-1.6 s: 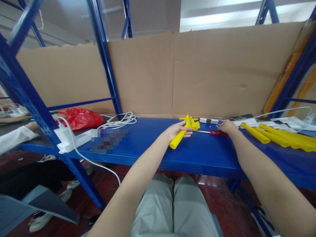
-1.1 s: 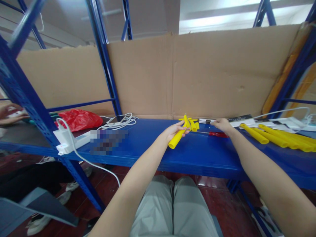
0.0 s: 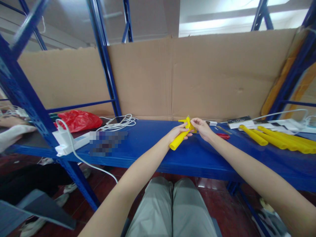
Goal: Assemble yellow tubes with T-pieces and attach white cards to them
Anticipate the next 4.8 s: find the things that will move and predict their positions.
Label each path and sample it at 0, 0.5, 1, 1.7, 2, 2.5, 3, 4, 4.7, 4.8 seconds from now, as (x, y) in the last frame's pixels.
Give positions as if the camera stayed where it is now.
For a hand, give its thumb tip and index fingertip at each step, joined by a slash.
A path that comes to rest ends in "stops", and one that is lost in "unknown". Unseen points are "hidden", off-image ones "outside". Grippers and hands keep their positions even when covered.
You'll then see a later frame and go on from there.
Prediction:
yellow tube with T-piece: (182, 135) (181, 136) (182, 135) (175, 133) stops
red-handled screwdriver: (217, 136) (217, 136) (217, 136) (207, 134) (207, 134) (209, 128) (207, 124) stops
left hand: (189, 130)/(191, 122) (189, 131)/(190, 123) (190, 132)/(191, 122) (178, 128)/(176, 120) (178, 129)/(176, 121) stops
right hand: (189, 121)/(192, 122) (189, 122)/(190, 121) (190, 123)/(190, 124) (209, 138)/(209, 135) (211, 138)/(212, 137) (212, 130)/(213, 129) (212, 127)/(212, 125) stops

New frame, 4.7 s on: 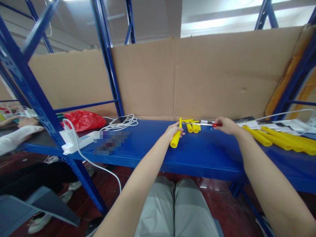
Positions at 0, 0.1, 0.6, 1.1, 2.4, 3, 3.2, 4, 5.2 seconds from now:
yellow tube with T-piece: (177, 135) (177, 135) (177, 135) (177, 135) (175, 135) (174, 135) (172, 135) (169, 134) (169, 134)
red-handled screwdriver: (209, 124) (209, 124) (209, 125) (209, 125) (206, 127) (203, 126) (202, 126) (198, 126) (198, 126)
left hand: (182, 130)/(179, 121) (182, 130)/(178, 121) (183, 130)/(179, 121) (182, 131)/(180, 121) (179, 131)/(176, 121) (178, 131)/(174, 121) (177, 130)/(173, 121) (174, 130)/(171, 120) (174, 130)/(171, 120)
right hand: (214, 127)/(214, 125) (214, 127)/(215, 125) (214, 127)/(214, 125) (214, 127)/(215, 125) (209, 129)/(213, 127) (206, 131)/(209, 128) (206, 130)/(208, 127) (201, 128)/(202, 129) (201, 128)/(203, 129)

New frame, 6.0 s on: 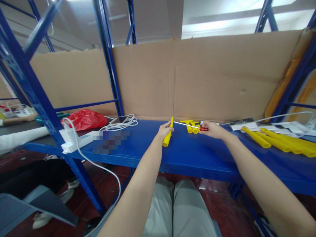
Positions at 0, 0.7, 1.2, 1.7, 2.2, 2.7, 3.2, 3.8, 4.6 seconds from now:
right hand: (199, 131)/(202, 129) (200, 131)/(202, 130) (198, 133)/(201, 132) (199, 132)/(202, 134) (200, 132)/(201, 133) (202, 130)/(202, 129) (201, 129)/(202, 127) (200, 131)/(204, 134) (201, 133)/(206, 135)

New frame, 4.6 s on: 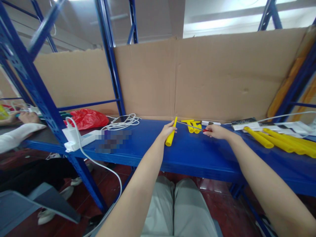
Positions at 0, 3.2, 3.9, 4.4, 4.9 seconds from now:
yellow tube with T-piece: (172, 134) (173, 132) (173, 132) (169, 128) (166, 125)
red-handled screwdriver: (201, 130) (209, 136) stops
white and black card: hidden (213, 118) (200, 107) (185, 115) (183, 121)
left hand: (176, 129)/(174, 120) (170, 129)/(171, 123) (175, 131)/(171, 131) unknown
right hand: (202, 133)/(207, 134) (216, 118)/(216, 118) (203, 113)/(208, 112) (193, 119)/(194, 118) (192, 123)/(192, 122)

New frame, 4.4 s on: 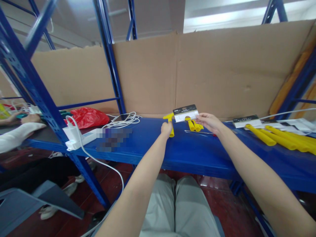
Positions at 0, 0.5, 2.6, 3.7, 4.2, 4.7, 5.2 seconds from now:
yellow tube with T-piece: (170, 126) (167, 123) hidden (187, 133) (187, 135) (188, 134) (190, 133)
white and black card: (186, 113) (183, 119) (180, 121) (182, 119) stops
right hand: (194, 117)/(195, 116) (193, 121)/(193, 120) (188, 122)/(190, 123) (188, 121)/(192, 121) (188, 121)/(193, 121) (190, 120)/(194, 121) (188, 123)/(188, 118)

